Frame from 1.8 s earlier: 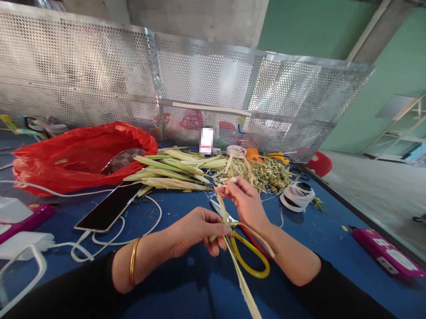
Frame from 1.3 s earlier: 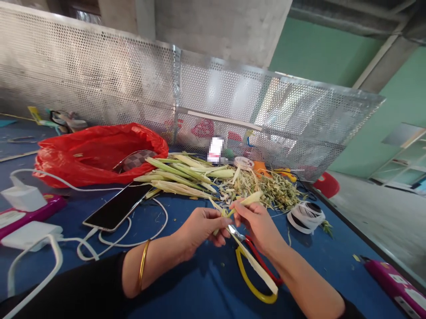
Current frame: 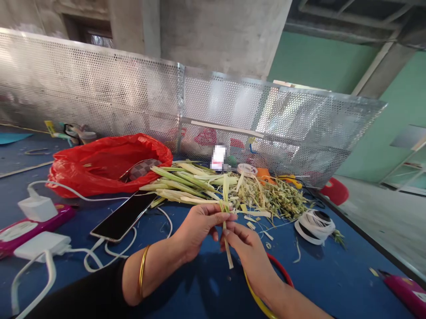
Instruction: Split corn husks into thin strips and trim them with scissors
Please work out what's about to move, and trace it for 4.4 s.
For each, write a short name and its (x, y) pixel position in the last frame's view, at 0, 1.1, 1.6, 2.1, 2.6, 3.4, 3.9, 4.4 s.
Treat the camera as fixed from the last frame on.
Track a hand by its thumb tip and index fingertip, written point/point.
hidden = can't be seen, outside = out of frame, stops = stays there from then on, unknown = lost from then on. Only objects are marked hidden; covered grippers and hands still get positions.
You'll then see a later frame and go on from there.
knotted corn husk strips: (225, 210) (223, 216) (226, 218) (238, 232) (239, 241) (247, 256) (240, 241) (232, 224)
left hand: (233, 216)/(234, 220) (232, 214)/(224, 225) (233, 218)/(228, 224) (243, 229)/(240, 243) (243, 239)/(238, 255) (252, 269)/(253, 285) (242, 239)/(244, 249) (238, 223)/(239, 232)
right hand: (222, 228)/(219, 242) (240, 226)/(240, 240) (237, 232)/(243, 249) (241, 221)/(243, 233) (248, 214)/(251, 222) (233, 233)/(237, 240) (238, 226)/(236, 231) (249, 223)/(242, 215)

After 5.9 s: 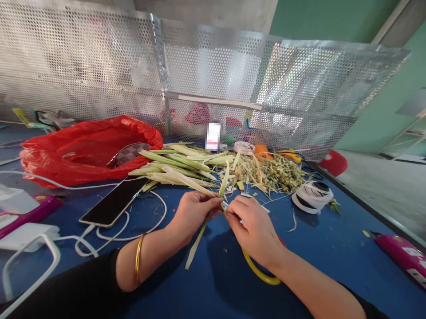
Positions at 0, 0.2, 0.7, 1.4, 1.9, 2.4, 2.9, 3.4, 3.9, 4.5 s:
knotted corn husk strips: (220, 199) (221, 200) (227, 209) (228, 221) (232, 229) (222, 199) (225, 205) (233, 213) (220, 197) (221, 200)
left hand: (226, 200)/(224, 203) (225, 202)/(224, 204) (232, 210)/(232, 219) (234, 221)/(234, 232) (242, 237)/(240, 247) (223, 195)/(227, 203) (231, 205)/(229, 211) (237, 216)/(238, 222) (225, 199)/(227, 199) (226, 202)/(226, 202)
right hand: (228, 212)/(232, 223) (224, 216)/(228, 230) (232, 199)/(233, 209) (229, 205)/(229, 203) (224, 210)/(229, 217) (230, 211)/(242, 224) (234, 198)/(240, 217) (233, 200)/(235, 209) (223, 215)/(228, 222) (228, 209)/(230, 216)

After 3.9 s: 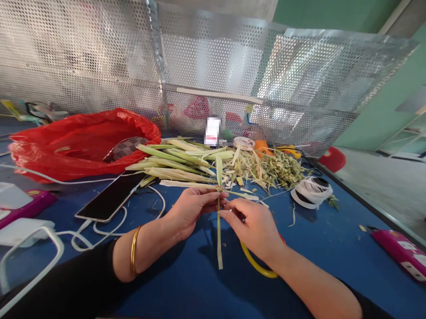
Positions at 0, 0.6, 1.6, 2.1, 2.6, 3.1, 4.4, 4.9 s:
knotted corn husk strips: (220, 192) (220, 195) (227, 207) (219, 195) (224, 202) (241, 187) (229, 205) (229, 210)
left hand: (224, 194)/(226, 194) (225, 198)/(225, 197) (234, 210)/(231, 216) (223, 193)/(223, 199) (230, 202)/(230, 208) (215, 189)/(221, 188) (233, 201)/(230, 211) (232, 210)/(227, 218)
right hand: (222, 211)/(227, 217) (228, 204)/(229, 211) (233, 193)/(233, 204) (230, 194)/(228, 202) (230, 197)/(230, 207) (253, 180)/(253, 184) (233, 195)/(233, 209) (229, 197)/(236, 216)

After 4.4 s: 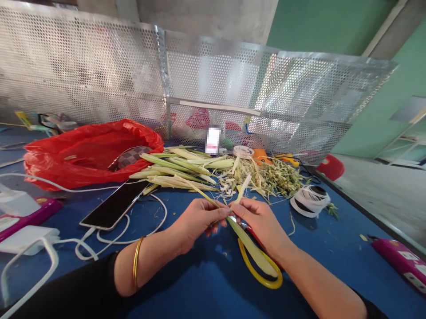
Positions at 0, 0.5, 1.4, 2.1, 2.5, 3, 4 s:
knotted corn husk strips: (230, 213) (230, 218) (221, 212) (222, 207) (230, 212) (227, 212) (231, 215)
left hand: (234, 209)/(231, 219) (233, 218)/(229, 226) (228, 209)/(230, 208) (228, 207)/(227, 209) (234, 213)/(232, 214) (233, 212)/(229, 207) (234, 225)/(239, 223)
right hand: (233, 203)/(234, 217) (230, 206)/(237, 224) (230, 219)/(226, 223) (220, 231)/(214, 231) (235, 206)/(235, 213) (230, 204)/(233, 216) (236, 206)/(236, 212)

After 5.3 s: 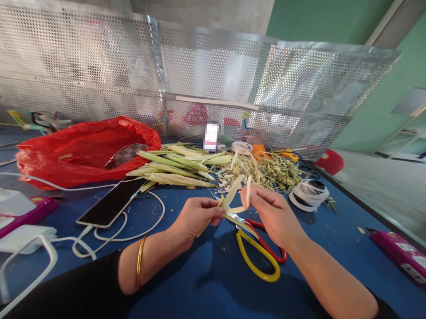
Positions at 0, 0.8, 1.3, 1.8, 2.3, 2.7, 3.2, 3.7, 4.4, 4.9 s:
knotted corn husk strips: (225, 208) (225, 206) (225, 206) (225, 207) (230, 218) (231, 223) (236, 233) (233, 229) (225, 209) (225, 205)
left hand: (229, 210)/(228, 210) (229, 209)/(227, 211) (227, 212)/(227, 213) (228, 212)/(227, 213) (231, 219)/(232, 221) (224, 222)/(232, 225) (231, 238)/(241, 242) (230, 232)/(235, 238) (235, 214)/(230, 221) (232, 210)/(230, 216)
right hand: (248, 194)/(249, 211) (239, 213)/(246, 223) (240, 215)/(245, 225) (239, 214)/(244, 226) (230, 208)/(235, 214) (227, 208)/(231, 214) (225, 184)/(231, 196) (234, 181)/(233, 191) (234, 182)/(233, 174) (227, 195)/(232, 206)

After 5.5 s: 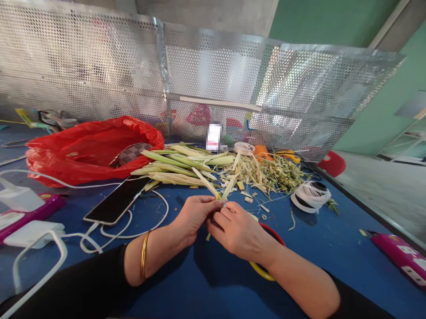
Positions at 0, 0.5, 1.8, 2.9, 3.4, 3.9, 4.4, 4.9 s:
knotted corn husk strips: (221, 199) (220, 201) (230, 206) (236, 221) (229, 212) (228, 206) (224, 203) (221, 198)
left hand: (229, 203)/(225, 209) (226, 199)/(223, 200) (236, 204)/(231, 216) (245, 232)/(235, 243) (236, 206)/(237, 221) (233, 203)/(234, 213) (232, 206)/(231, 207) (230, 203)/(230, 203)
right hand: (215, 226)/(210, 225) (212, 256)/(206, 252) (232, 197)/(236, 208) (230, 202)/(239, 214) (234, 198)/(235, 206) (237, 202)/(232, 197) (221, 229)/(218, 230) (226, 217)/(223, 206)

